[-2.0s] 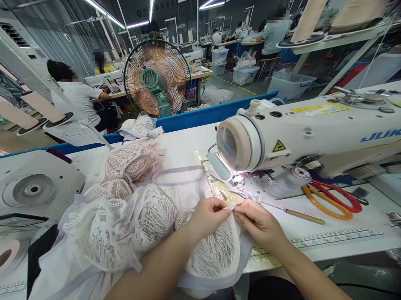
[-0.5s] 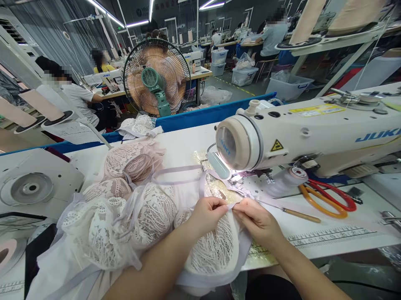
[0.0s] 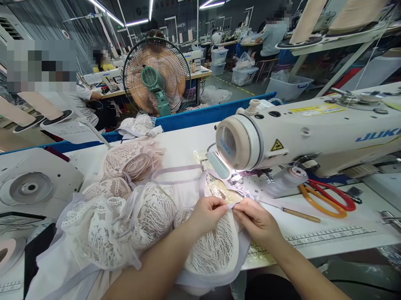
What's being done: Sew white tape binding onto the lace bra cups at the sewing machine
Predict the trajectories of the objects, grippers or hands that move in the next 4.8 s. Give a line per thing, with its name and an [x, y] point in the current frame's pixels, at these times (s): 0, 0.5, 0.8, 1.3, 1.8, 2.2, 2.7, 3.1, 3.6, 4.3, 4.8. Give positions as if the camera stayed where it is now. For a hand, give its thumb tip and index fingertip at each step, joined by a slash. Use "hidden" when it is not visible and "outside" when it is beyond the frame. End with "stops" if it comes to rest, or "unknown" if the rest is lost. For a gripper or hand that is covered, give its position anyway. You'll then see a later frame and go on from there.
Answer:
white lace bra with tape binding: [211, 245] [211, 246] [211, 247] [216, 251] [214, 252] [214, 253] [215, 253] [215, 252] [220, 250] [227, 248] [225, 243]
left hand: [229, 207]/[231, 213] [228, 209]/[230, 214] [229, 210]/[228, 211] [237, 216]/[228, 210] [235, 207]/[228, 214] [237, 209]/[228, 215] [237, 210]/[230, 213] [237, 214]/[230, 213] [229, 213]/[234, 219] [234, 218]/[229, 228] [229, 212]/[218, 213]
right hand: [236, 211]/[231, 211] [233, 210]/[232, 210] [241, 216]/[236, 214] [234, 207]/[242, 214] [273, 188]/[274, 197] [338, 194]/[333, 200] [272, 202]/[266, 198] [242, 204]/[233, 204] [249, 206]/[243, 211] [252, 215]/[249, 223] [244, 213]/[250, 224]

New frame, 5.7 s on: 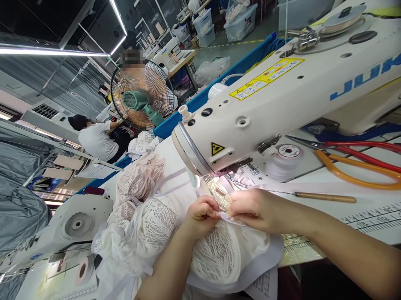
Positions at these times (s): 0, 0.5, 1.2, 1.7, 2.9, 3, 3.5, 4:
left hand: [221, 217]/[214, 221] [219, 215]/[215, 221] [213, 211]/[213, 218] [214, 212]/[216, 219] [216, 213]/[218, 220] stops
right hand: [236, 215]/[239, 223] [235, 212]/[238, 219] [230, 212]/[232, 218] [231, 210]/[230, 217] [233, 210]/[240, 219] [233, 210]/[241, 219] [233, 208]/[237, 217] [233, 208]/[235, 215]

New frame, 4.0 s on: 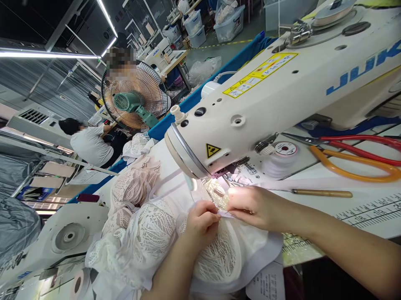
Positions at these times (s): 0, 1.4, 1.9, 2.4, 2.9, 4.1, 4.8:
white lace bra with tape binding: [217, 253] [212, 260] [214, 262] [213, 263] [213, 263] [212, 266] [212, 266]
left hand: [217, 218]/[220, 223] [224, 219]/[225, 219] [222, 221]/[223, 221] [222, 220]/[222, 223] [222, 220]/[221, 223] [218, 225]/[220, 221] [220, 226]/[221, 222]
right hand: [232, 210]/[235, 217] [227, 215]/[229, 221] [224, 214]/[230, 222] [224, 213]/[226, 221] stops

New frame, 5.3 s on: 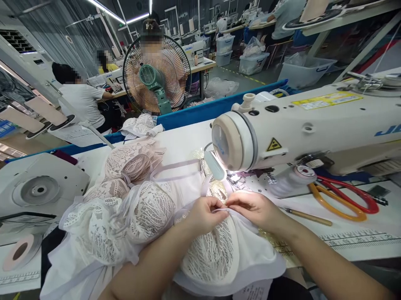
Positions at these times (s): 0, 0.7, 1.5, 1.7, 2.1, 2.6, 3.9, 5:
white lace bra with tape binding: [210, 251] [208, 252] [219, 273] [219, 274] [217, 271] [214, 251] [211, 253] [210, 246]
left hand: [228, 213]/[225, 214] [225, 211]/[223, 213] [233, 240]/[232, 250] [233, 242]/[234, 252] [230, 231]/[236, 242] [224, 214]/[226, 223] [224, 216]/[222, 225] [227, 205]/[221, 207]
right hand: [231, 205]/[227, 208] [234, 215]/[226, 219] unknown

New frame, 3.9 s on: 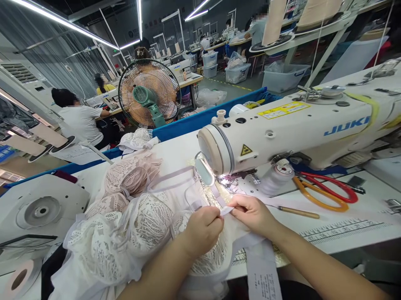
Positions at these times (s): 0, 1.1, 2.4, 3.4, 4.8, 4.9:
white lace bra with tape binding: [211, 258] [208, 251] [207, 252] [208, 252] [215, 272] [216, 272]
left hand: [219, 220]/[219, 229] [220, 209]/[216, 212] [220, 211]/[219, 213] [220, 211]/[221, 213] [227, 234]/[234, 238] [227, 234]/[234, 235]
right hand: [228, 207]/[230, 213] [233, 200]/[229, 199] [230, 216]/[227, 223] [230, 216]/[228, 224] [238, 231]/[238, 218] [239, 232]/[238, 225]

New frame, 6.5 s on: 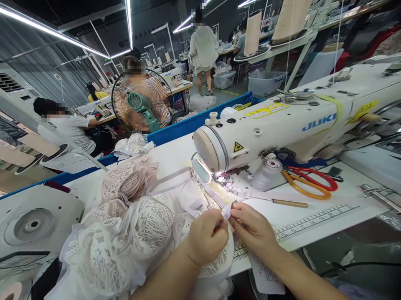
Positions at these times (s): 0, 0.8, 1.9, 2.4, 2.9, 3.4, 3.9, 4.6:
left hand: [220, 221]/[224, 227] [221, 223]/[223, 231] [218, 220]/[222, 225] [219, 219]/[222, 226] [227, 225]/[229, 232] [228, 216]/[222, 214] stops
right hand: [231, 215]/[228, 222] [231, 215]/[229, 220] [231, 220]/[230, 225] [231, 218]/[230, 216] [237, 208]/[241, 218] [310, 190]/[309, 200] [293, 196]/[290, 197] [243, 209]/[239, 212]

